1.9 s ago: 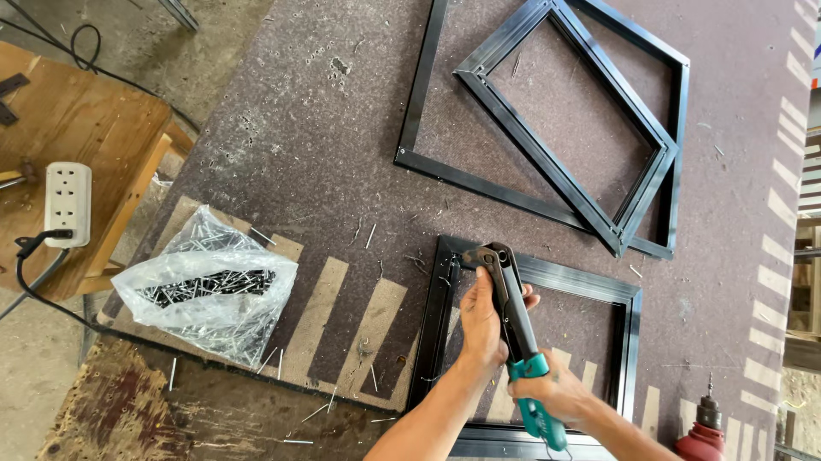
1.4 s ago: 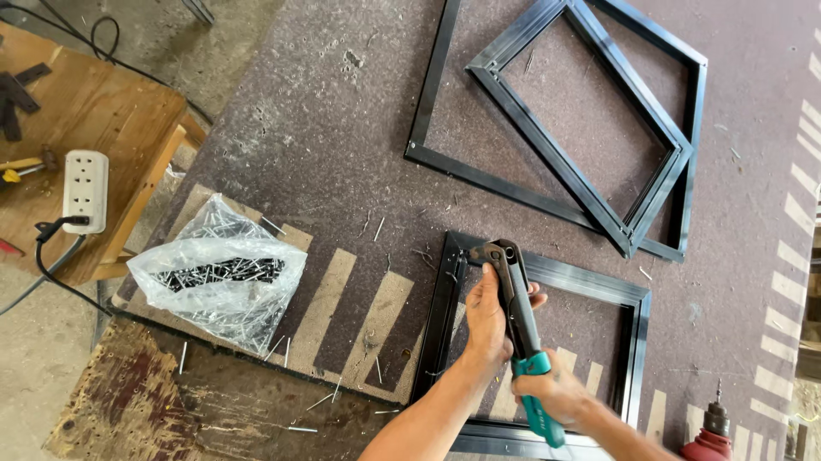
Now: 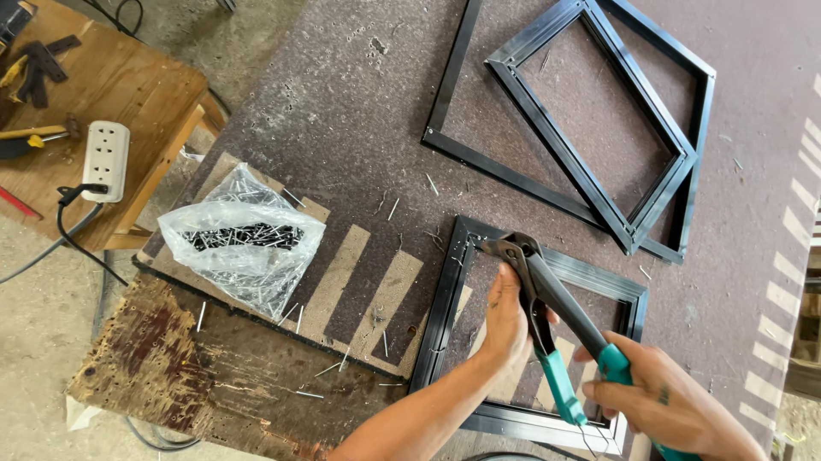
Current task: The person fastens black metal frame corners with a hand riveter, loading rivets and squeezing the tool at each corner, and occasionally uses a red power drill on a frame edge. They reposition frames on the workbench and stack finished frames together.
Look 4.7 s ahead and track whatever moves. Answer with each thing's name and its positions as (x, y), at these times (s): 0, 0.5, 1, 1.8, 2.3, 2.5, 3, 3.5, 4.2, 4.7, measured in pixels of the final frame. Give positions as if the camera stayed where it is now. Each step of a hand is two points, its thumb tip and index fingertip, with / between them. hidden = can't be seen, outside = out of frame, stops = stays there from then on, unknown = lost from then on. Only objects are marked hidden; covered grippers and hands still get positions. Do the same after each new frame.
hand riveter with teal grips: (554, 318) (548, 316) (535, 311) (530, 315) (526, 320) (525, 320) (532, 316) (523, 317) (529, 311) (519, 327)
left hand: (506, 269)/(539, 279) (499, 266)/(530, 278) (486, 266)/(517, 273) (480, 262)/(508, 272) (482, 260)/(510, 269) (483, 264)/(510, 273) (481, 256)/(509, 266) (484, 257)/(511, 272) (487, 249)/(512, 269) (494, 261)/(515, 270)
right hand: (581, 387)/(582, 365) (564, 371)/(577, 358) (556, 359)/(563, 346) (559, 393)/(553, 358) (556, 411)/(544, 359) (536, 386)/(535, 359) (549, 391)/(549, 347) (535, 396)/(530, 353) (550, 383)/(538, 333) (541, 410)/(520, 353)

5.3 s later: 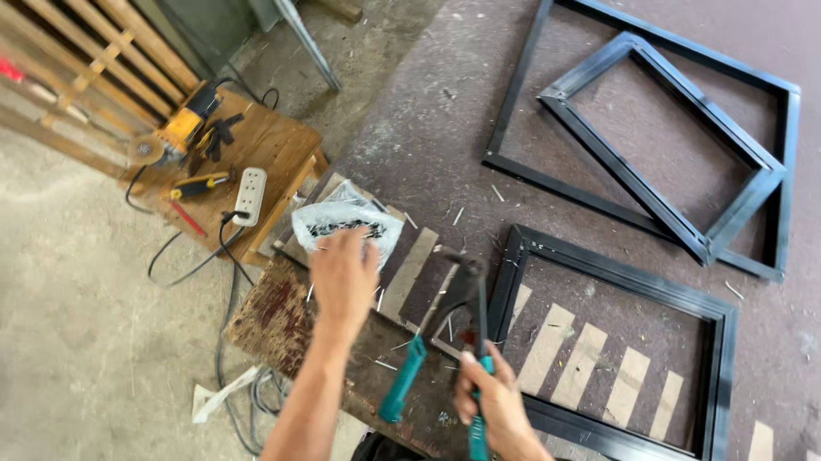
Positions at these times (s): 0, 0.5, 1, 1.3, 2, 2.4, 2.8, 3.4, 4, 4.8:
hand riveter with teal grips: (455, 327) (417, 307) stops
small black metal frame: (611, 359) (611, 359) (611, 359) (611, 359) outside (640, 299) (606, 340) (616, 337) (619, 335) (626, 333)
small blind rivets: hidden hidden (308, 217) (491, 241) hidden hidden hidden hidden hidden hidden
left hand: (372, 240)/(364, 229) (351, 236)/(342, 229) (321, 211)/(313, 213) (476, 244)/(472, 238) (588, 279)/(590, 284) (568, 393)/(566, 402) (584, 441)/(579, 453) (482, 306)/(485, 279) (483, 390)/(481, 320) (474, 359)/(497, 344)
right hand: (463, 358)/(469, 342) (544, 408)/(570, 372) outside outside outside (680, 225)/(701, 177) (584, 262)/(583, 227) (551, 418)/(572, 382) (524, 403)/(537, 373) (507, 392)/(529, 363)

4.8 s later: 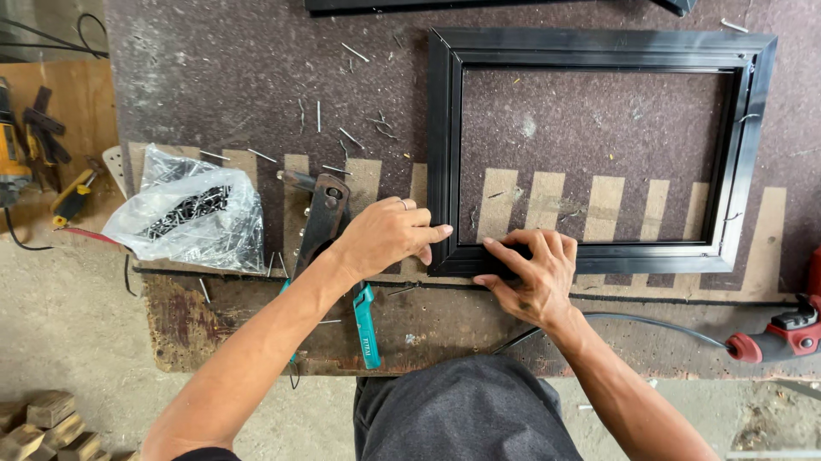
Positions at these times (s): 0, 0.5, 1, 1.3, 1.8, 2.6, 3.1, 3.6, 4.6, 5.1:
small black metal frame: (593, 156) (599, 155) (595, 152) (583, 132) stops
red power drill: (803, 314) (803, 314) (803, 314) outside outside (738, 279) (676, 254) (670, 259) (672, 243) (627, 252)
left hand: (428, 260)/(447, 232) (431, 260)/(433, 232) (487, 271)/(434, 233) (488, 265)/(417, 232) (500, 258)/(425, 233) (498, 246)/(433, 229) (505, 245)/(439, 227) stops
right hand: (475, 278)/(488, 240) (476, 277)/(490, 238) (500, 279)/(504, 240) (782, 299)/outside (775, 269)/(807, 259) (775, 298)/(769, 212) (796, 279)/(774, 175) (774, 248)/(756, 175) (795, 248)/(763, 151) (791, 261)/(719, 155)

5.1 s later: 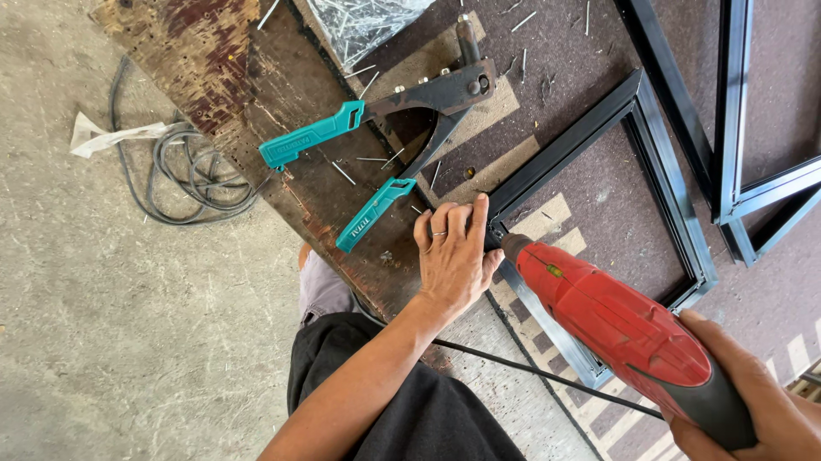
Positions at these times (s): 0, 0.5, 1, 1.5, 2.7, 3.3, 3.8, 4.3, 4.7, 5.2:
hand riveter with teal grips: (410, 123) (410, 123) (410, 123) (410, 123) (410, 123) (417, 118) (585, 323) (521, 334) stops
red power drill: (618, 327) (684, 317) (652, 303) (635, 276) (668, 445) (659, 440) stops
small blind rivets: hidden hidden hidden hidden hidden hidden hidden (547, 209) (562, 227) (567, 235)
left hand: (501, 257)/(483, 198) (504, 257)/(484, 197) (505, 257)/(485, 197) (506, 255)/(487, 195) (490, 262)/(496, 247) (432, 156)/(419, 69) (478, 89)/(489, 63) (549, 195)/(561, 179) (562, 218)/(565, 207) (564, 227)/(567, 217)
right hand: (680, 403)/(702, 314) (722, 385)/(769, 292) (716, 379)/(743, 286) (717, 355)/(715, 251) (601, 430)/(640, 438) (604, 393)/(636, 396) (588, 345)/(570, 269) (500, 369)/(503, 311) (496, 367)/(500, 314) (496, 369)/(499, 318)

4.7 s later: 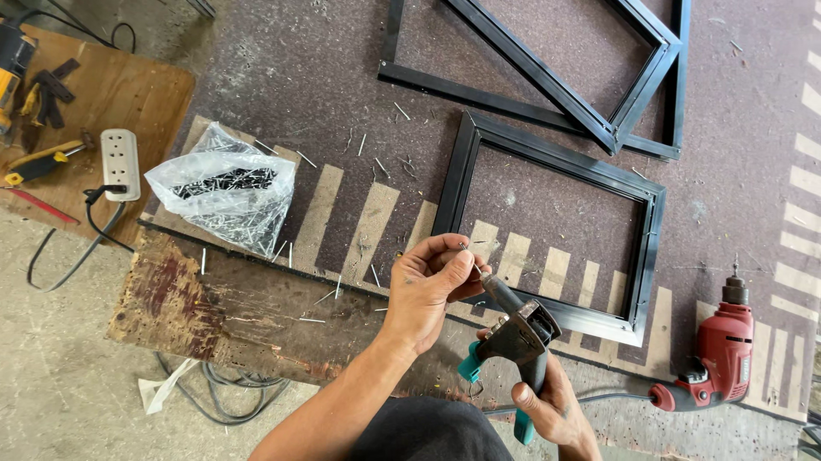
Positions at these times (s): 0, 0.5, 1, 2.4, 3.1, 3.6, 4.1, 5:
hand riveter with teal grips: (517, 346) (521, 348) (512, 343) (512, 363) (507, 356) (506, 341) (512, 351) (532, 351)
left hand: (465, 256)/(466, 244) (471, 260)/(472, 250) (466, 261)/(469, 259) (437, 274)/(439, 279) (440, 267)/(441, 271) (446, 275)/(445, 269) (483, 316)/(510, 321) (489, 307)/(518, 319)
right hand: (515, 386)/(503, 337) (518, 388)/(505, 341) (502, 373)/(507, 335) (501, 379)/(504, 341) (507, 365)/(506, 328) (490, 347)/(505, 326) (500, 330)/(515, 305) (570, 452)/(557, 398)

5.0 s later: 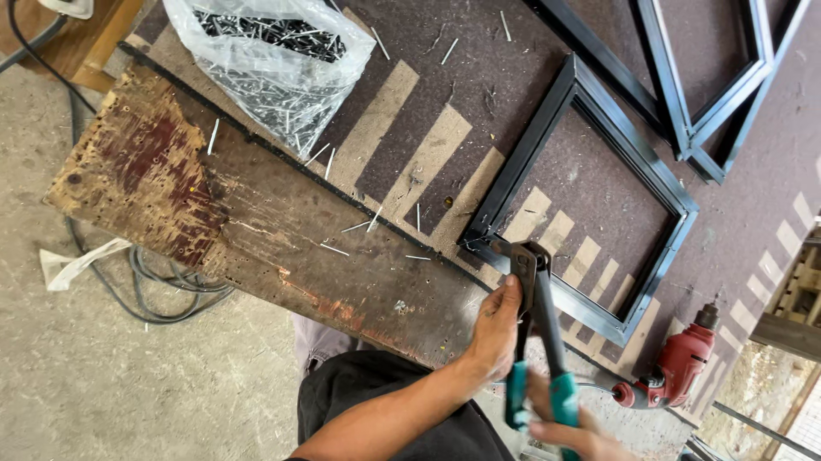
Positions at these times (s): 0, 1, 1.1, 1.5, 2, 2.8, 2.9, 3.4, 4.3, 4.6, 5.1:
hand riveter with teal grips: (536, 333) (538, 333) (528, 330) (540, 332) (528, 332) (553, 338) (562, 343) (566, 324) (546, 317) (544, 316) (533, 314)
left hand: (511, 281)/(535, 299) (509, 278)/(536, 295) (507, 280)/(534, 293) (509, 283)/(531, 305) (505, 278)/(530, 294) (539, 334)/(550, 320) (532, 326)/(556, 312) (528, 284)/(555, 281) (512, 267)/(540, 276) (512, 268)/(539, 276) (504, 268)/(531, 275)
right hand: (537, 429)/(532, 377) (537, 428)/(528, 373) (513, 418)/(517, 378) (553, 433)/(537, 364) (522, 420)/(520, 375) (608, 411)/(608, 402) (624, 399)/(627, 396) (625, 397)/(610, 393) (556, 391)/(547, 363) (540, 404)/(541, 362) (522, 397)/(529, 358)

